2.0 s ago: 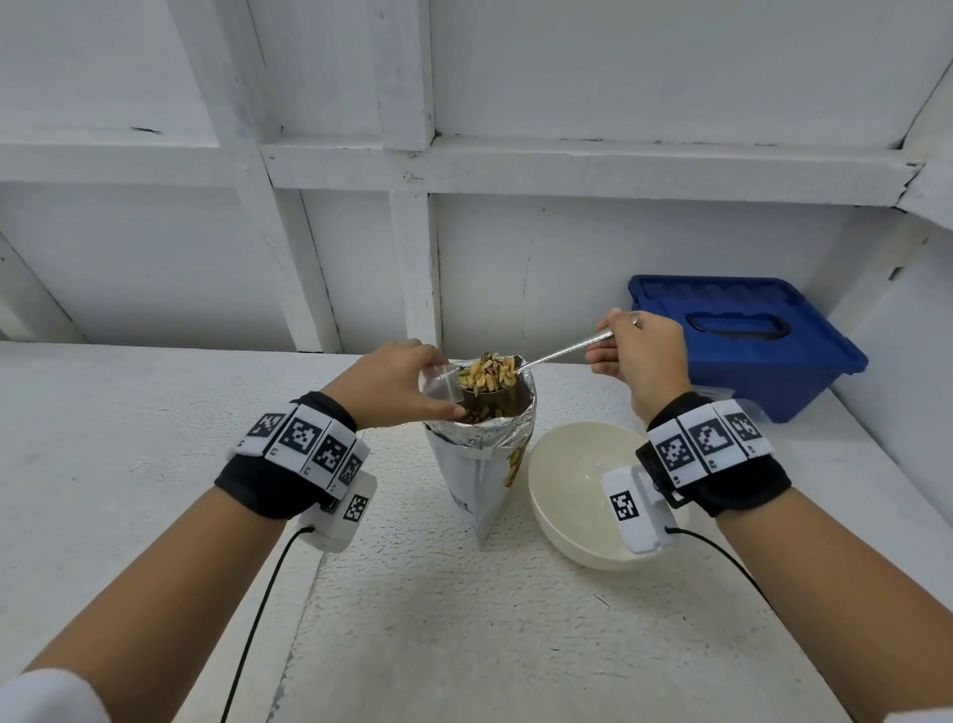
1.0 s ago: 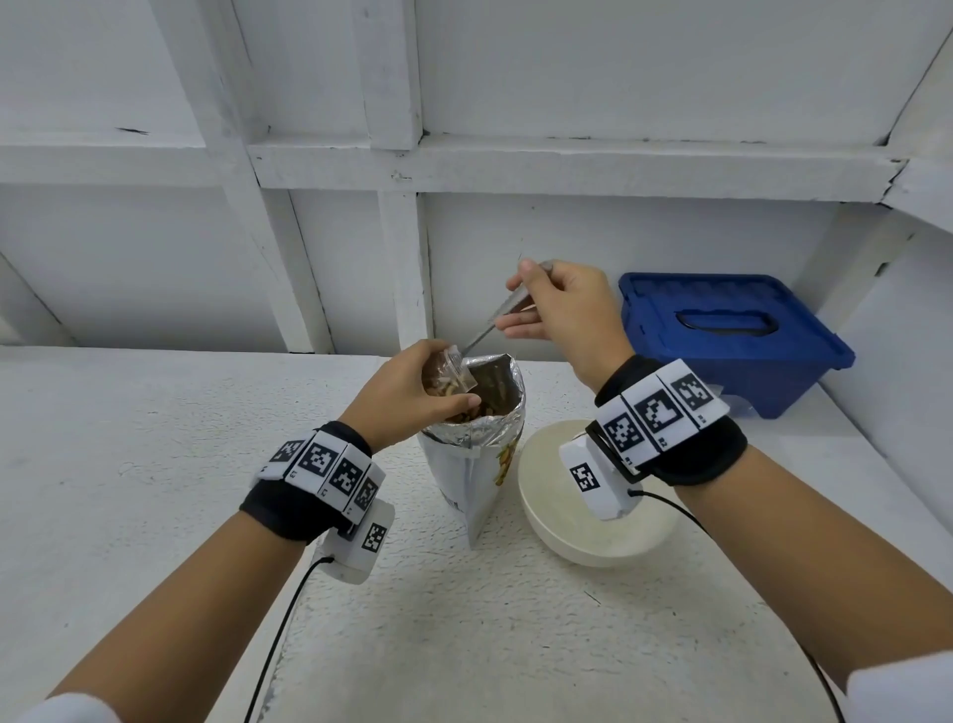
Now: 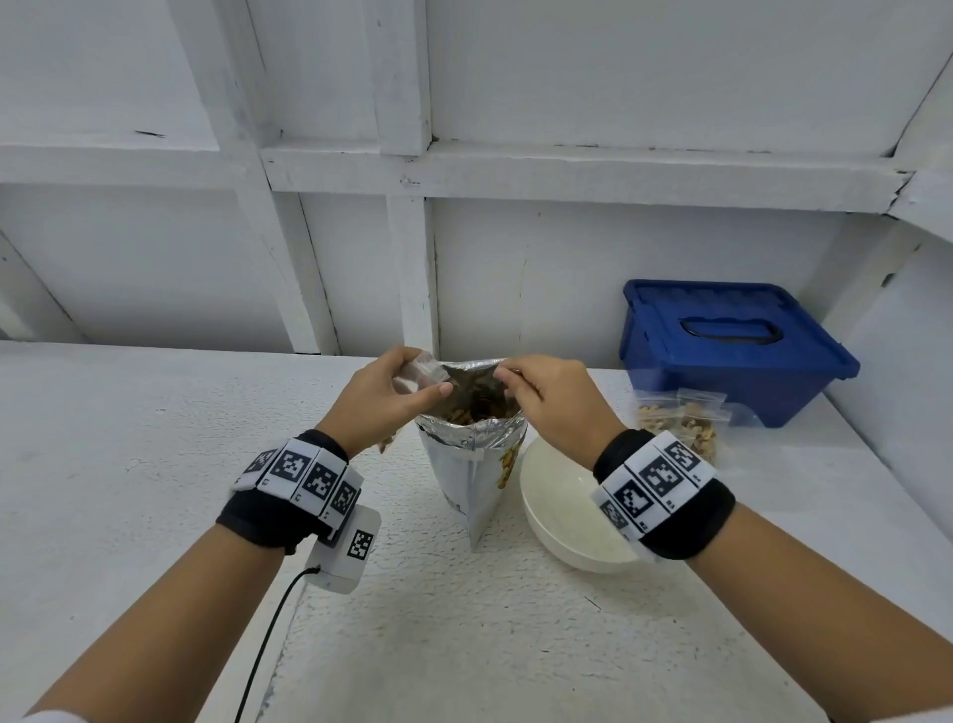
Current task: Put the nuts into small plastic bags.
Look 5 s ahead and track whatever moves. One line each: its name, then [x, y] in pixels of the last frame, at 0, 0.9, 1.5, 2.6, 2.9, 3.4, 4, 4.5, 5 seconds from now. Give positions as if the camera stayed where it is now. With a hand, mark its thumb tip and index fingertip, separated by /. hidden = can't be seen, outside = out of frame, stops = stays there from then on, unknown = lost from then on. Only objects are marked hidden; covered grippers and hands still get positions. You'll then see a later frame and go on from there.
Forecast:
metal spoon: hidden [519, 396] [554, 357] [484, 300] [517, 317] [517, 354] [518, 388] [557, 347] [516, 327]
small clear zip bag: [415, 383] [419, 384] [438, 388] [430, 367] [404, 387] [405, 388] [412, 383] [430, 381] [439, 372]
left hand: [449, 382]/[434, 358] [455, 388]/[435, 358] [461, 403]/[450, 360] [461, 371]/[444, 346] [436, 371]/[424, 349] [441, 378]/[431, 357] [438, 389]/[435, 357] [453, 395]/[445, 349] [471, 388]/[457, 341]
right hand: [502, 367]/[493, 368] [578, 338]/[556, 362] [619, 311]/[598, 331] [509, 231]/[497, 259] [554, 253]/[538, 268] [500, 356]/[493, 376] [582, 335]/[560, 353] [624, 296]/[603, 316] [569, 254]/[552, 282]

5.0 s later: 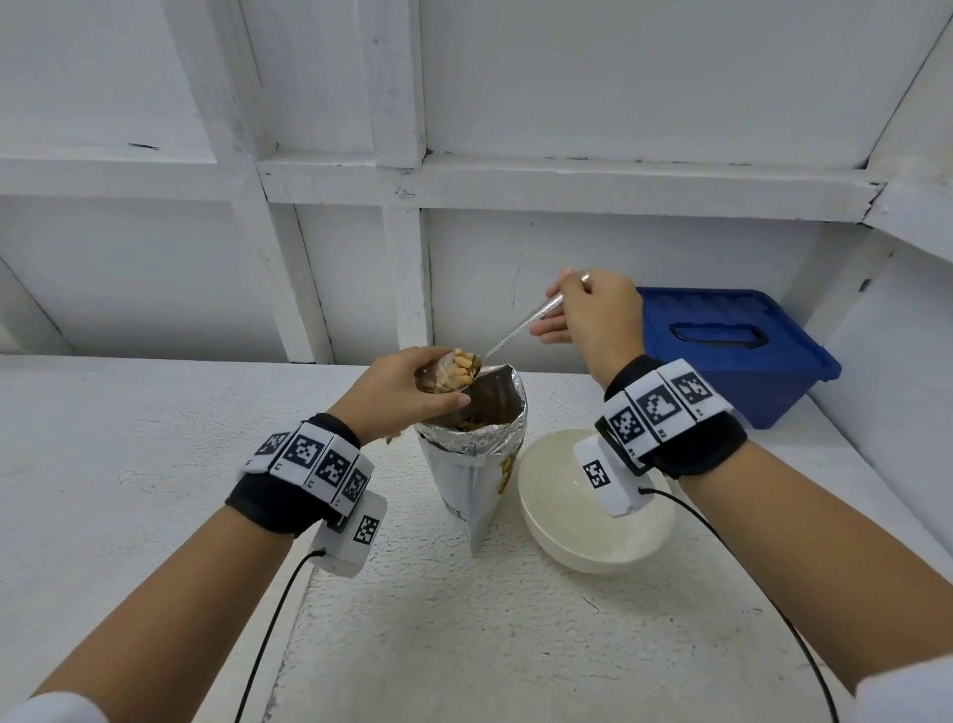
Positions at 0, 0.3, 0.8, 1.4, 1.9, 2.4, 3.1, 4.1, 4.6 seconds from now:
metal spoon: [514, 334] [488, 318] [530, 350] [521, 382] [514, 409] stops
small clear zip bag: [438, 379] [426, 376] [404, 387] [450, 364] [482, 382] [681, 342] [697, 452] stops
small clear zip bag: hidden hidden hidden hidden hidden hidden hidden [586, 493] [618, 388]
left hand: [469, 394]/[455, 348] [460, 385]/[444, 350] [431, 363]/[427, 346] [464, 323]/[439, 319] [462, 336]/[465, 351] [389, 411]/[389, 410] [404, 489]/[383, 449] [404, 490]/[385, 449] [398, 394]/[395, 374]
right hand: [563, 263]/[547, 290] [528, 230]/[514, 263] [566, 287]/[556, 297] [452, 380]/[477, 369] [499, 348]/[492, 347] [721, 317]/[707, 315] [728, 447]/[725, 439] [572, 501]/[577, 519] [622, 366]/[611, 380]

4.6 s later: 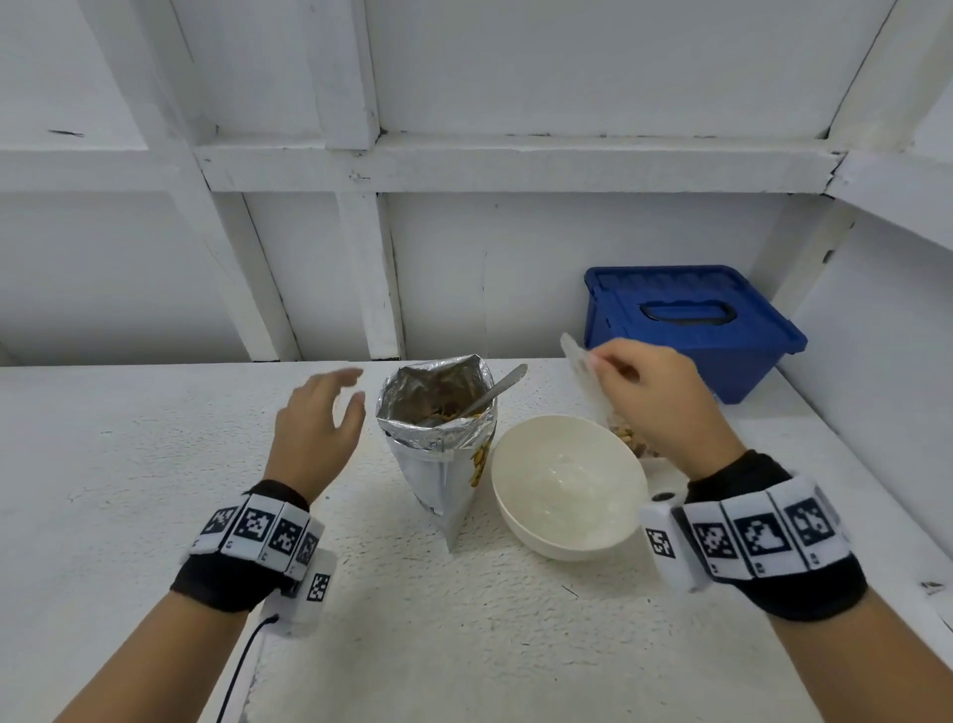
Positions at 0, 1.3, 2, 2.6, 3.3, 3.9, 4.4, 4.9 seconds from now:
metal spoon: [479, 402] hidden [491, 393] [485, 394] [478, 394] [511, 354] [480, 344] [471, 300]
small clear zip bag: [585, 374] [445, 402] [370, 390] [380, 389] [375, 390] [390, 385] [408, 380] [377, 384]
left hand: [361, 391]/[358, 370] [487, 453]/[455, 355] [400, 395]/[388, 373] [413, 394]/[394, 374] [409, 397]/[393, 377] [415, 405]/[398, 359] [439, 401]/[416, 355] [411, 384]/[392, 357]
right hand: [588, 352]/[578, 366] [473, 403]/[432, 396] [514, 345]/[535, 323] [457, 353]/[465, 360] [530, 329]/[508, 357] [581, 296]/[557, 321] [534, 277]/[512, 304] [518, 214]/[502, 242]

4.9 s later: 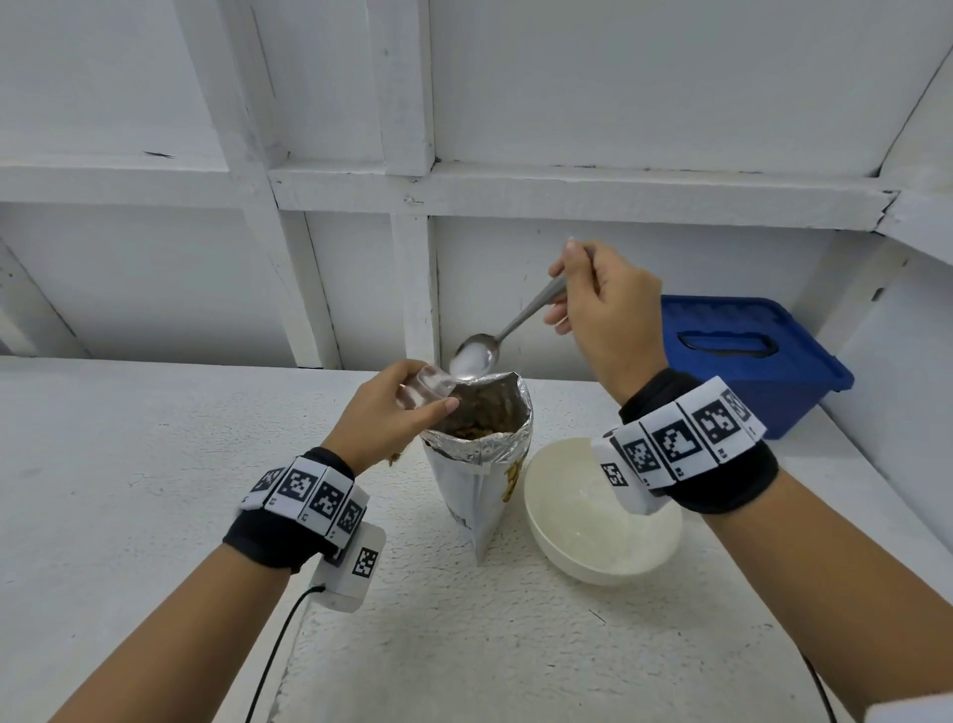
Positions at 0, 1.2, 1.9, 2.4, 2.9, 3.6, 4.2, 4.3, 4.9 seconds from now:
metal spoon: [518, 321] [516, 410] [549, 367] [510, 336] [536, 347] [536, 372] [536, 390] [546, 380] [532, 354]
small clear zip bag: [421, 395] [412, 409] [422, 395] [450, 386] [415, 397] [421, 402] [427, 396] [430, 396] [445, 392]
left hand: [454, 397]/[436, 370] [447, 403]/[436, 380] [451, 407]/[437, 366] [479, 401]/[460, 360] [446, 391]/[434, 367] [453, 393]/[442, 373] [454, 401]/[442, 366] [457, 406]/[445, 367] [478, 407]/[469, 366]
right hand: [570, 242]/[552, 267] [567, 345]/[545, 374] [627, 311]/[600, 334] [555, 255]/[536, 290] [575, 269]/[560, 293] [520, 358]/[513, 391] [604, 328]/[580, 355] [615, 318]/[593, 344] [598, 283]/[574, 314]

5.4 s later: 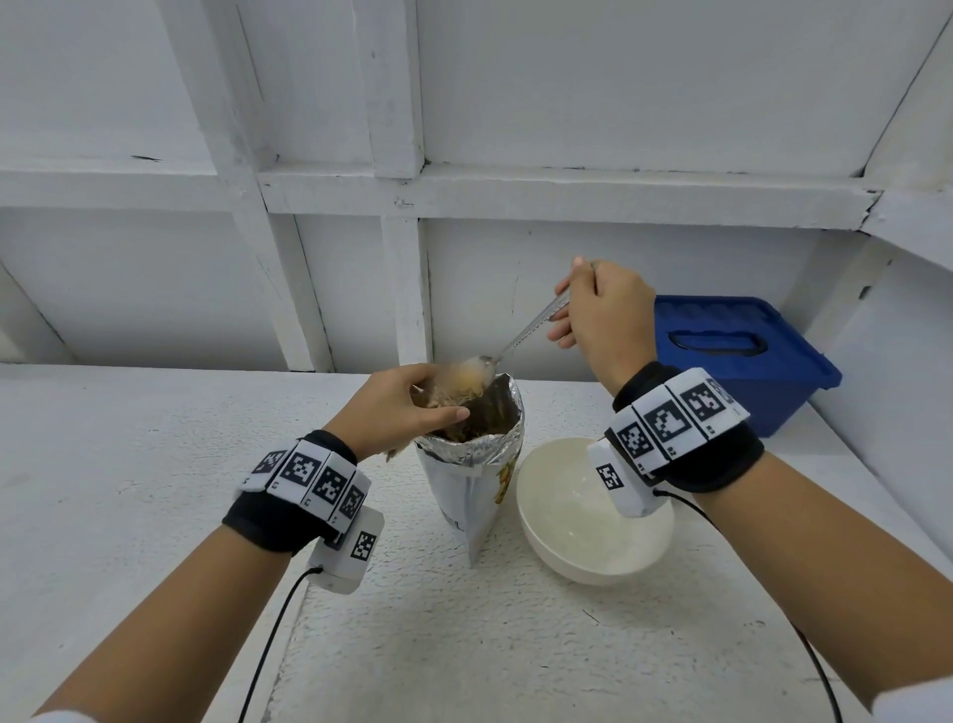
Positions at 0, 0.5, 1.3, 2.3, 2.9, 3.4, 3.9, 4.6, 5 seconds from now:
metal spoon: [520, 338] [547, 339] [501, 297] hidden hidden [514, 413] stops
small clear zip bag: [438, 394] [435, 393] [412, 400] [446, 353] [462, 380] [653, 349] [762, 423] [723, 419] [723, 417]
left hand: [468, 405]/[456, 369] [462, 404]/[451, 370] [439, 384]/[432, 375] [456, 312]/[426, 307] [451, 334]/[460, 345] [377, 399]/[380, 393] [416, 503]/[390, 460] stops
right hand: [581, 250]/[559, 288] [620, 268]/[591, 301] [561, 225]/[538, 246] [443, 380]/[458, 349] [483, 358]/[477, 346] [697, 325]/[684, 320] [794, 418]/[784, 420] [744, 421]/[743, 427] [616, 472]/[615, 462]

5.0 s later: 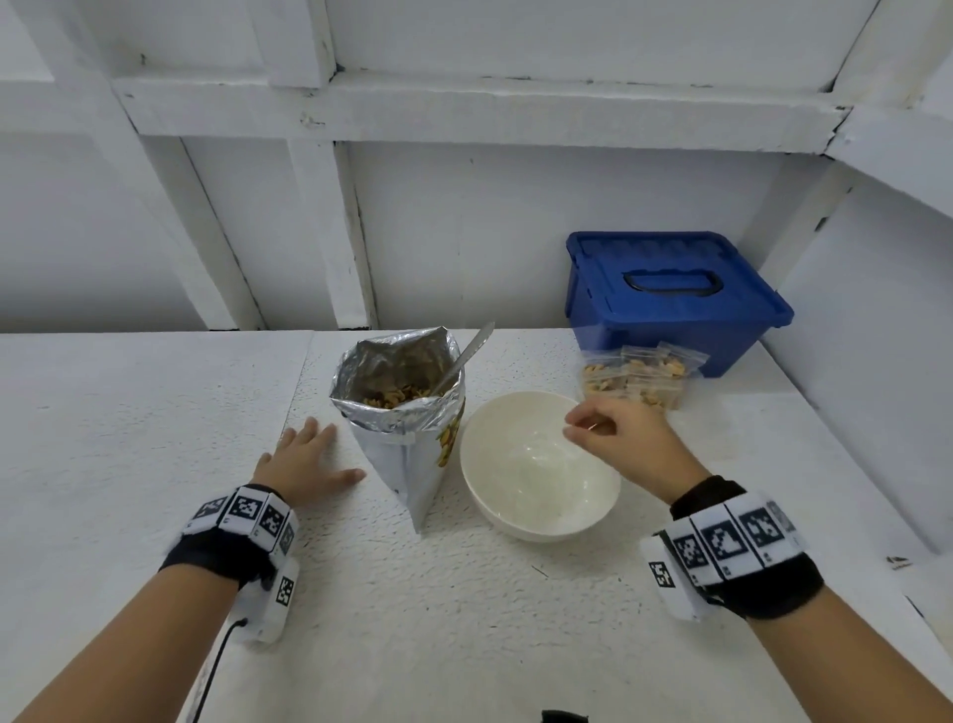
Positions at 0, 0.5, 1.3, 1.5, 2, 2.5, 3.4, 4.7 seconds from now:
metal spoon: [453, 371] [453, 371] [453, 371] [453, 371] [455, 370] [456, 368] hidden [475, 319]
small clear zip bag: hidden hidden [487, 351] [410, 347] [402, 374] [341, 397] [324, 378] [369, 362]
left hand: [363, 468]/[332, 420] [363, 470]/[331, 420] [303, 340]/[308, 322] [444, 379]/[406, 283] [446, 411]/[423, 339] [382, 422]/[370, 369] [361, 387]/[348, 363] [403, 382]/[382, 331]
right hand: [564, 428]/[563, 418] [529, 492]/[525, 485] [528, 345]/[540, 349] [447, 350]/[462, 350] [423, 373]/[402, 371] [482, 331]/[498, 328] [420, 345]/[420, 352] [519, 274]/[503, 288]

